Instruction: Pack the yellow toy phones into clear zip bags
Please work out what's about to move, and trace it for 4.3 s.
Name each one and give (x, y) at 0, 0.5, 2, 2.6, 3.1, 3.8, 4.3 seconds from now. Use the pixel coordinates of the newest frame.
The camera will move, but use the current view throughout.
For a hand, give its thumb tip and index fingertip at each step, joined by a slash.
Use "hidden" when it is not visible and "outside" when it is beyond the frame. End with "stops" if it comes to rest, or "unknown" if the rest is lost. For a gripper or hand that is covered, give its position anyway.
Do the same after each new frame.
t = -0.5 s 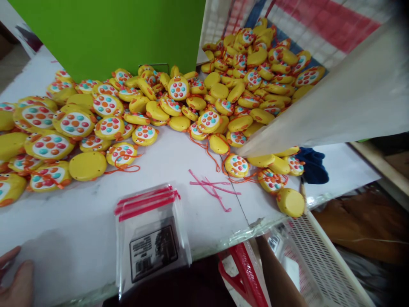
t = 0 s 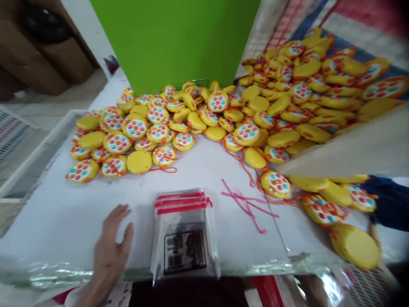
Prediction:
yellow toy phone: (164, 156) (164, 156) (205, 224) (203, 269) (205, 209) (179, 226) (180, 255)
clear zip bag: (185, 241) (185, 241) (185, 241) (185, 241) (185, 241) (177, 252) (176, 249)
left hand: (131, 224)/(131, 212) (188, 228)/(193, 214) (181, 224)/(180, 199) (180, 223)/(190, 221) (183, 227)/(185, 231) (153, 222)/(158, 219) (161, 218)/(167, 227)

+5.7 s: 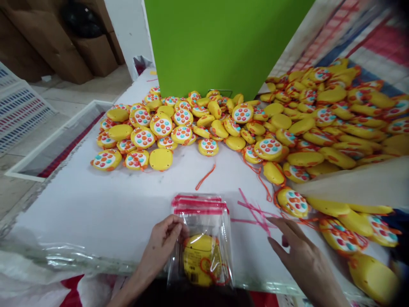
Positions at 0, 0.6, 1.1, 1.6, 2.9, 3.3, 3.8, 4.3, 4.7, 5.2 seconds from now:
yellow toy phone: (201, 259) (204, 254) (190, 241) (39, 105) hidden hidden hidden hidden hidden hidden
clear zip bag: (201, 251) (201, 249) (194, 238) (34, 102) hidden hidden hidden hidden hidden hidden
yellow toy phone: (208, 147) (208, 147) (208, 147) (207, 146) (207, 215) (221, 239) (213, 230) (211, 239) (207, 244) (224, 223)
left hand: (184, 224)/(186, 230) (184, 222)/(183, 224) (160, 209)/(149, 219) (134, 175)/(130, 167) (200, 209)/(200, 204) (216, 228)/(213, 221) (201, 229)/(196, 208) (200, 240)/(202, 223) (196, 245)/(204, 228) (199, 238)/(202, 235)
right hand: (270, 235)/(266, 224) (224, 224)/(226, 229) (233, 212)/(227, 216) (199, 152)/(211, 137) (221, 258)/(225, 235) (211, 257)/(222, 226) (214, 241)/(216, 213) (211, 246)/(213, 229) (206, 248)/(207, 235) (226, 226)/(230, 213)

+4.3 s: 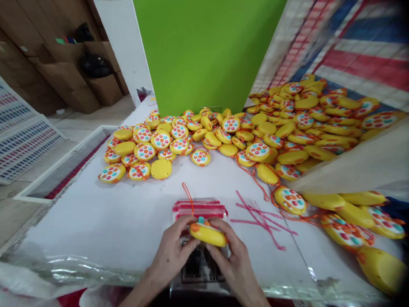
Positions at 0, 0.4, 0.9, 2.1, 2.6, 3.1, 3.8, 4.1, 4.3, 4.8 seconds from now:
yellow toy phone: (208, 233) (205, 239) (218, 219) (200, 216) (205, 223) (201, 261) (198, 259) (199, 256) (202, 256) (200, 249)
pink peel-off strip: hidden hidden hidden hidden hidden hidden (230, 208) (228, 195) (228, 187) (226, 168)
left hand: (199, 236)/(200, 221) (197, 245)/(203, 227) (199, 238)/(203, 236) (206, 235)/(207, 241) (180, 220)/(183, 222) (190, 216)/(192, 222) (186, 222)/(189, 228) (184, 221)/(185, 226) (183, 222)/(185, 226) (183, 218)/(184, 221)
right hand: (210, 242)/(210, 224) (205, 245)/(205, 230) (223, 221)/(226, 210) (211, 220)/(207, 204) (218, 224)/(213, 206) (207, 223)/(205, 228) (240, 204)/(241, 206) (268, 217)/(267, 216) (236, 216)/(234, 216) (221, 221)/(223, 225)

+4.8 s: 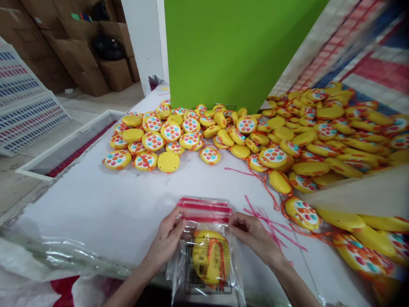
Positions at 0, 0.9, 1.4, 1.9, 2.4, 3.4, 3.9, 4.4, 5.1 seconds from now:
yellow toy phone: (210, 154) (208, 153) (208, 162) (214, 197) (222, 227) (210, 211) (206, 218) (204, 256) (204, 257)
clear zip bag: hidden (199, 240) (199, 240) (199, 240) (199, 240) (199, 246) (199, 248) (200, 253) (200, 252)
pink peel-off strip: hidden hidden hidden hidden hidden hidden hidden (196, 212) (212, 216)
right hand: (229, 227)/(231, 231) (207, 165)/(206, 149) (215, 174)/(207, 157) (217, 204)/(217, 188) (230, 232)/(223, 212) (219, 216)/(216, 201) (218, 217)/(209, 205) (205, 217)/(198, 217) (237, 204)/(234, 205)

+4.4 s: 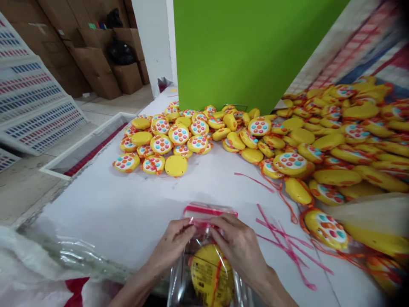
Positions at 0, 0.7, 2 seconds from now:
pink peel-off strip: (203, 221) (221, 226) (247, 210)
left hand: (196, 225)/(200, 224) (200, 228)/(205, 235) (199, 227)/(200, 231)
right hand: (213, 227)/(206, 226) (248, 215)/(245, 216) (269, 236)/(265, 235)

